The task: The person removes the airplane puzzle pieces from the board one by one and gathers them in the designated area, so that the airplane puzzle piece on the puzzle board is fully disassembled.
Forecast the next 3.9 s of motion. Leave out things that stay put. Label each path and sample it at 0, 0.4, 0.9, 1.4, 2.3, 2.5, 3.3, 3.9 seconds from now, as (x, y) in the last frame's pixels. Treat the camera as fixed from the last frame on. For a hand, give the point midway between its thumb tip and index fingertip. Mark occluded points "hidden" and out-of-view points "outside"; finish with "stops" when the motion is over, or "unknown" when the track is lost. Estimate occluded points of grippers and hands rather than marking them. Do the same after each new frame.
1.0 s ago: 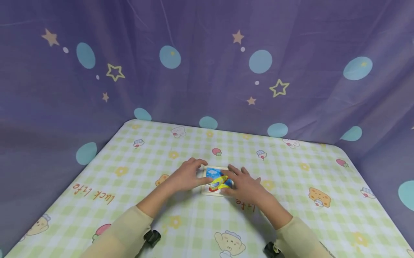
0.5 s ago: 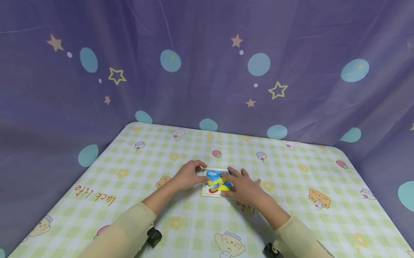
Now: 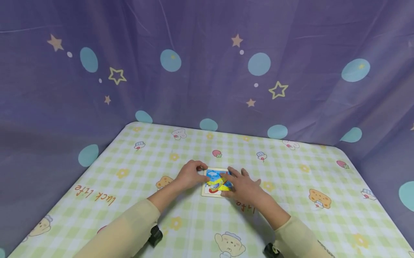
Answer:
blue corner puzzle piece with cloud: (211, 173) (211, 173) (211, 173) (211, 173) (207, 172) (205, 172) (185, 172) (172, 172)
left hand: (204, 174) (204, 174) (204, 174) (204, 174) (200, 168) (198, 168) (177, 168) (165, 168)

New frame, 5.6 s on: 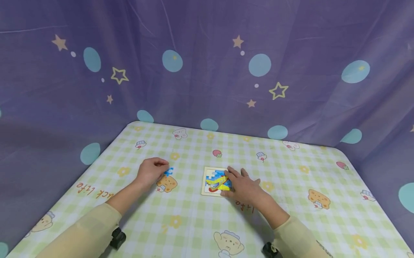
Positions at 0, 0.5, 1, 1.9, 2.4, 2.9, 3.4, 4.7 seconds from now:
left hand: (164, 165) (176, 165) (191, 165) (208, 168) (212, 171) (212, 174) stops

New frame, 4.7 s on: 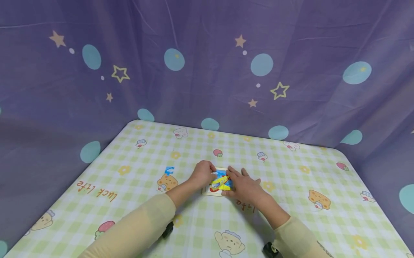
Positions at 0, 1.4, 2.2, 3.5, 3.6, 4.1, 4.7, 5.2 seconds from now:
blue sky edge puzzle piece: (221, 173) (220, 172) (219, 170) (202, 169) (200, 169) (191, 169) (183, 169) (181, 169)
left hand: (211, 175) (212, 173) (211, 170) (194, 170) (192, 170) (183, 170) (175, 169) (173, 170)

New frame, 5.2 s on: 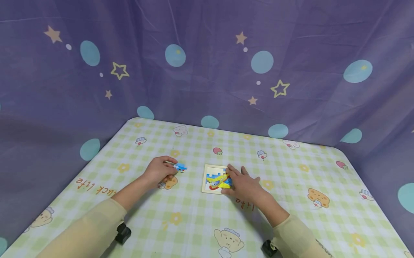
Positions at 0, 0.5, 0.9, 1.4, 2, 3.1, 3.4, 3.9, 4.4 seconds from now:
left hand: (173, 168) (173, 167) (173, 168) (171, 165) (171, 165) (180, 165) (186, 164) (196, 164) (205, 164)

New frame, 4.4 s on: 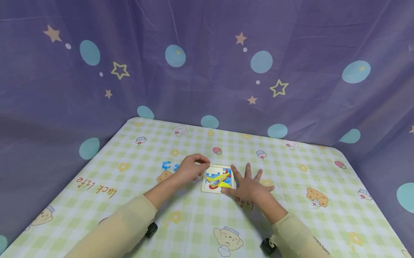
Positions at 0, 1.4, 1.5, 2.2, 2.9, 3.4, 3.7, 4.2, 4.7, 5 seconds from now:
puzzle piece with red and yellow airplane tail: (227, 171) (227, 171) (227, 171) (227, 171) (227, 172) (227, 172) (227, 171) (226, 170) (221, 169) (216, 169)
left hand: (205, 163) (219, 171) (219, 171) (219, 171) (221, 170) (220, 170) (219, 169) (219, 167) (214, 166) (209, 167)

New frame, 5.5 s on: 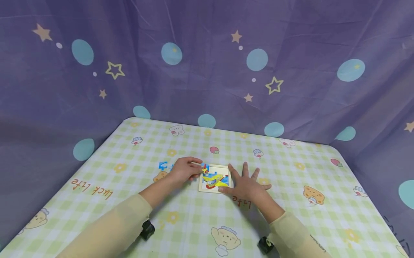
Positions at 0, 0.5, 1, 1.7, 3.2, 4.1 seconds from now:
puzzle piece with red and yellow airplane tail: (205, 168) (197, 168) (192, 168) (191, 168) hidden hidden
left hand: (198, 166) (190, 165) (185, 165) (183, 165) (206, 168) (204, 172)

